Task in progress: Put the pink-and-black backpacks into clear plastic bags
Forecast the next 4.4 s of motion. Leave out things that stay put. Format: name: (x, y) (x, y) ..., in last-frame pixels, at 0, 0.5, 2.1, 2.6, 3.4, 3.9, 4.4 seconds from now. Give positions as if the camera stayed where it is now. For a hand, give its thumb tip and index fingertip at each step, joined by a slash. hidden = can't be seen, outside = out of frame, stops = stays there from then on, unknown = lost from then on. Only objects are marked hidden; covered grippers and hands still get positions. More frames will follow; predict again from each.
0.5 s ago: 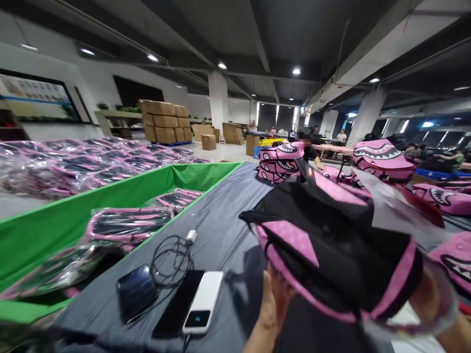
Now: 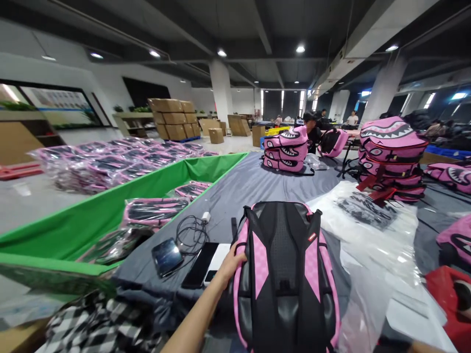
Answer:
pink-and-black backpack: (284, 275) (283, 256) (276, 234) (285, 259) (281, 251) (283, 256) (281, 259)

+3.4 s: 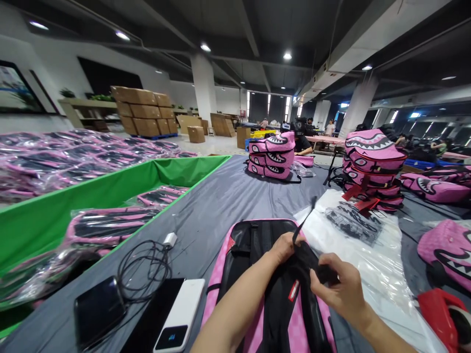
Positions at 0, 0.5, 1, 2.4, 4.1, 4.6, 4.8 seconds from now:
pink-and-black backpack: (269, 294) (272, 313) (268, 298) (269, 311) (273, 287) stops
left hand: (301, 245)/(306, 246) (310, 236)/(317, 234) unknown
right hand: (311, 267)/(317, 269) (314, 239)/(321, 238) (283, 227)/(290, 226) (277, 249)/(279, 241) unknown

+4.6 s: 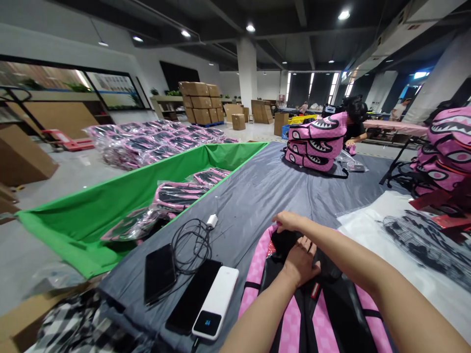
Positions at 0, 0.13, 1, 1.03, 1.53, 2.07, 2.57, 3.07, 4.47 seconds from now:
pink-and-black backpack: (313, 304) (310, 304) (312, 315) (314, 314) (307, 299) (305, 290) (303, 295) outside (307, 311)
left hand: (322, 265)/(317, 245) (322, 264)/(318, 246) (311, 244)/(313, 234) (310, 242)/(314, 232) (330, 308)/(324, 302) (314, 325)/(312, 319) (306, 294)/(304, 269) outside/(314, 311) (321, 287)/(317, 262)
right hand: (280, 234)/(275, 227) (279, 235)/(274, 229) (299, 248)/(296, 237) (305, 257)/(301, 245) (304, 279)/(300, 258) outside outside (327, 276)/(321, 255) unknown

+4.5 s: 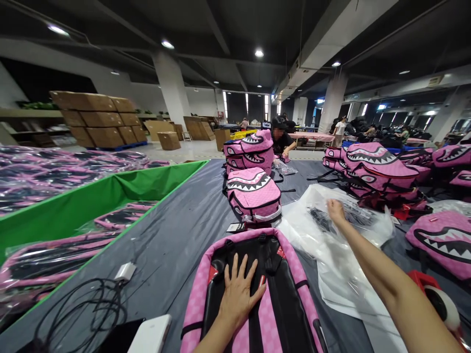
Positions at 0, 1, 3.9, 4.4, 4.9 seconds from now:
pink-and-black backpack: (252, 309) outside hidden hidden (247, 292)
clear plastic bag: hidden (320, 287) hidden hidden (245, 313)
left hand: (262, 281)/(257, 260) (274, 316)/(279, 290) unknown

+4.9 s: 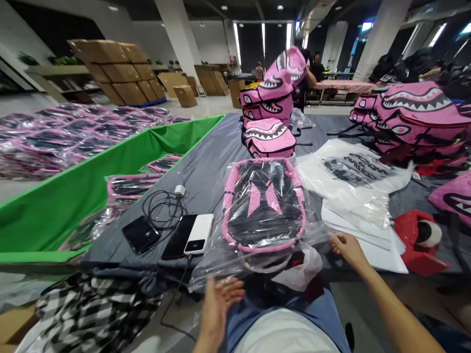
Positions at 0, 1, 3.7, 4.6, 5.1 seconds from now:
clear plastic bag: (262, 221) (256, 225) (260, 223) (269, 231) (272, 232)
right hand: (327, 233)/(331, 243) (335, 304)/(320, 282) (337, 252)/(329, 243) (348, 273)/(350, 272) (354, 292)/(362, 280)

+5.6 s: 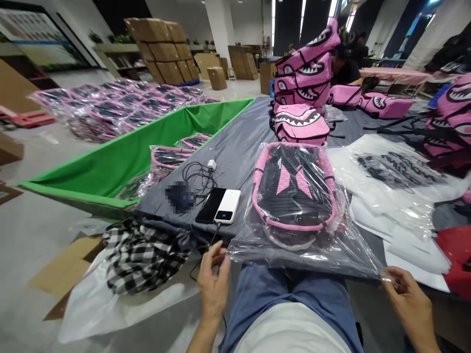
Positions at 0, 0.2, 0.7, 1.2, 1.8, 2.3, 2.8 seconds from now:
clear plastic bag: (296, 209) (298, 210) (294, 217) (290, 218) (297, 219) stops
left hand: (228, 253)/(224, 243) (250, 251)/(237, 235) (221, 268)/(223, 260) (226, 286)/(219, 289) (237, 241)/(240, 249) (227, 236)/(229, 246) (227, 250)/(229, 247)
right hand: (379, 273)/(384, 272) (376, 270)/(379, 277) (375, 285)/(381, 287) (385, 320)/(389, 334) (358, 261)/(362, 280) unknown

